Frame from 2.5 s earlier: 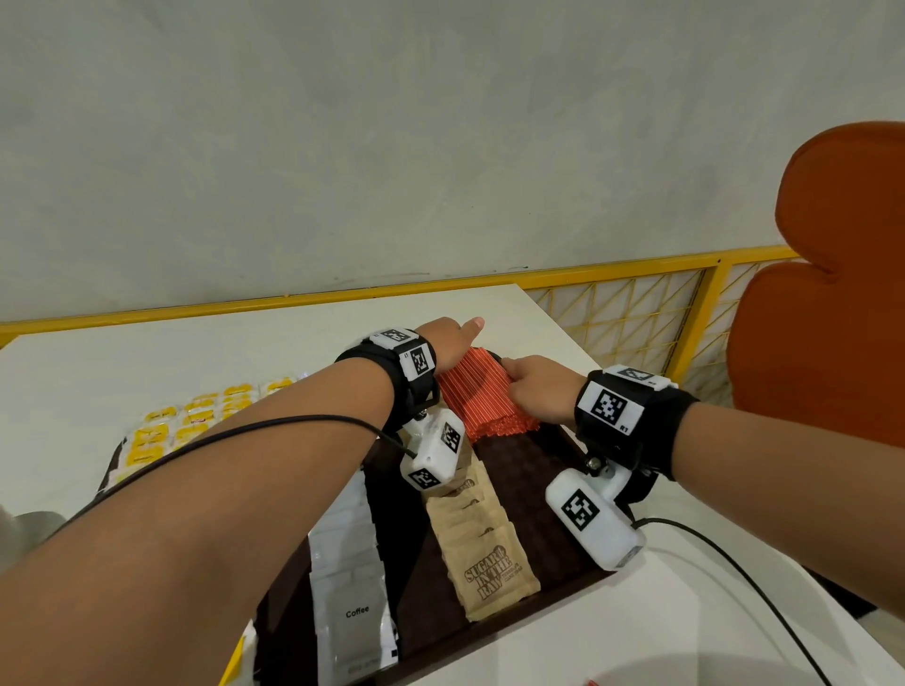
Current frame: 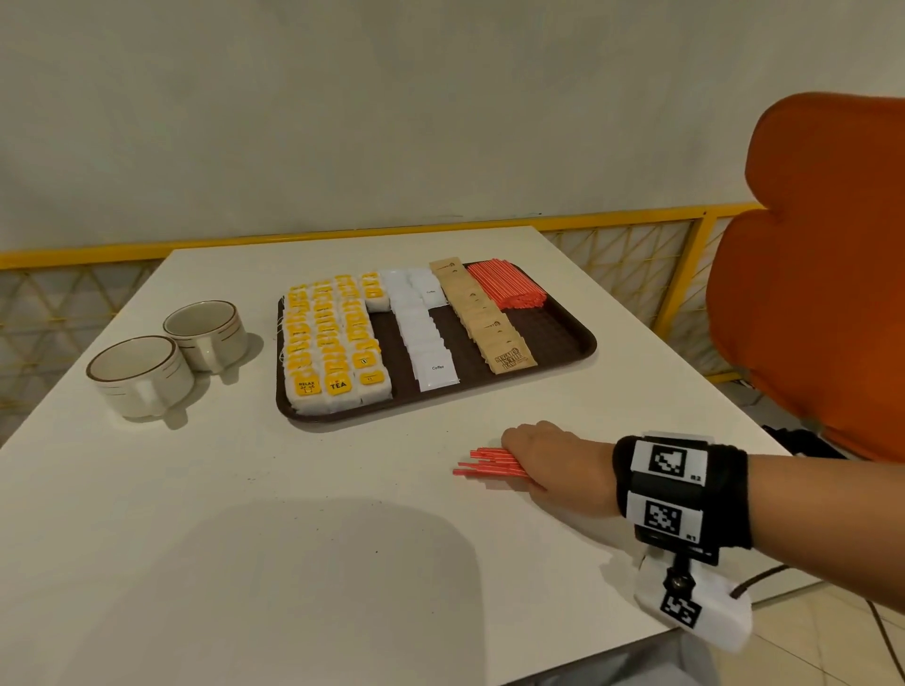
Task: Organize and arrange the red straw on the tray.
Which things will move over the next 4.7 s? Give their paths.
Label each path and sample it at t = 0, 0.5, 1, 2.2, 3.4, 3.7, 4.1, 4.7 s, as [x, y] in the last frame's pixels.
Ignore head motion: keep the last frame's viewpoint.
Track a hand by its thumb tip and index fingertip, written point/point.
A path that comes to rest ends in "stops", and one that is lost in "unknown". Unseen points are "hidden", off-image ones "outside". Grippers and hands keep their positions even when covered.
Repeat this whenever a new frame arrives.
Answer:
bundle of red straws: [506, 464] [533, 371] [498, 389] [485, 476] [446, 445] [451, 438] [459, 432] [436, 439]
right hand: [507, 475]/[511, 464] [480, 339]/[477, 340] [444, 331]/[470, 361] unknown

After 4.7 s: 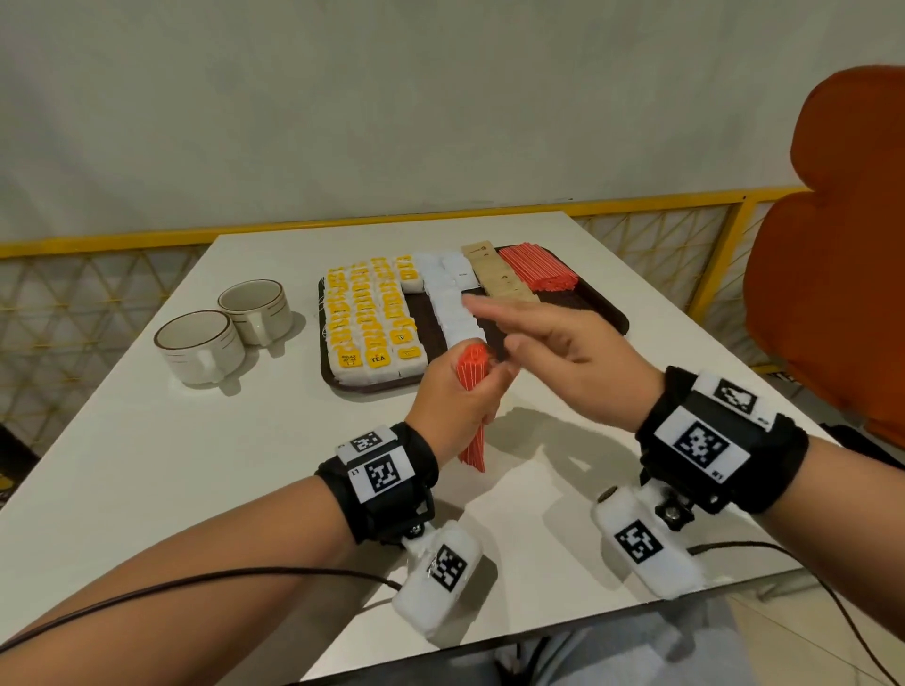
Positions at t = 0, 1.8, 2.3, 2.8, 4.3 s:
bundle of red straws: [474, 406] [600, 314] [595, 314] [596, 314] [583, 314]
left hand: [510, 363]/[497, 380] [584, 291]/[590, 285] unknown

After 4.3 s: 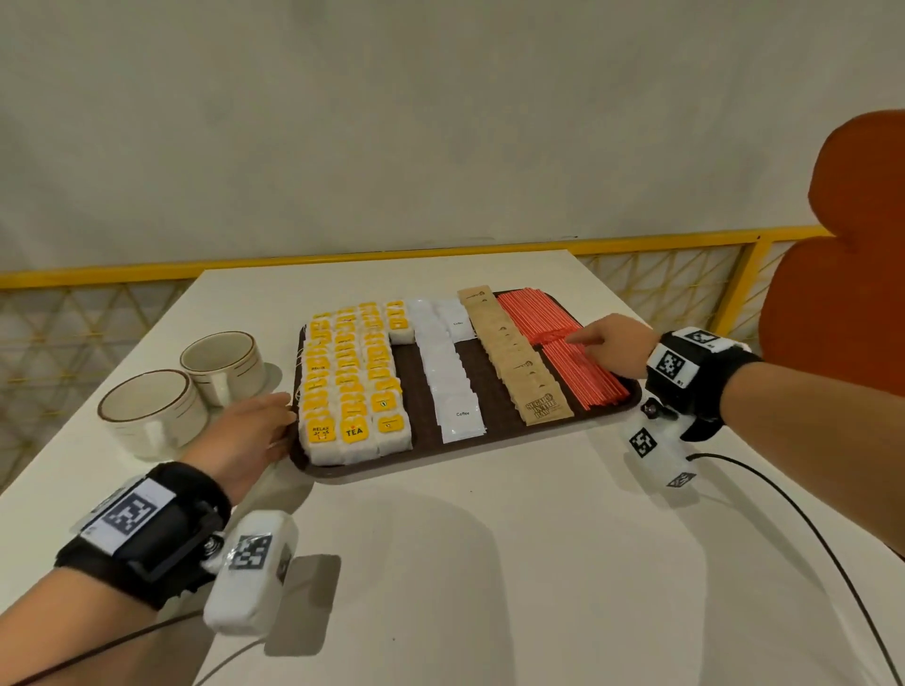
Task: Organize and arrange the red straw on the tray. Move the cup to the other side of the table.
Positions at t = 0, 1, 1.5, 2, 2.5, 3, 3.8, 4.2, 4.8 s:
brown tray of sachets: [455, 375] [480, 360] [477, 304] [463, 285] [462, 274] stops
cream cup with brown rim: [153, 414] [153, 414] [153, 414] [153, 414] [153, 414] [153, 414] [265, 350] [263, 332] [252, 263]
cream cup with brown rim: [223, 368] [223, 368] [223, 368] [223, 368] [223, 368] [223, 368] [321, 334] [330, 316] [320, 242]
left hand: [291, 423]/[305, 411] [327, 388]/[334, 390] [353, 326]/[357, 318] [354, 303]/[358, 292] [345, 290]/[348, 288] [174, 388]/[167, 331] [274, 357]/[248, 316] [271, 338]/[255, 364] [247, 266]/[251, 278]
right hand: [587, 346]/[566, 340] [646, 369]/[647, 372] [613, 320]/[612, 325] [586, 295]/[586, 304] [583, 271]/[588, 280] [271, 309]/[265, 269] [310, 352]/[318, 314] [336, 339]/[359, 349] [334, 257]/[323, 263]

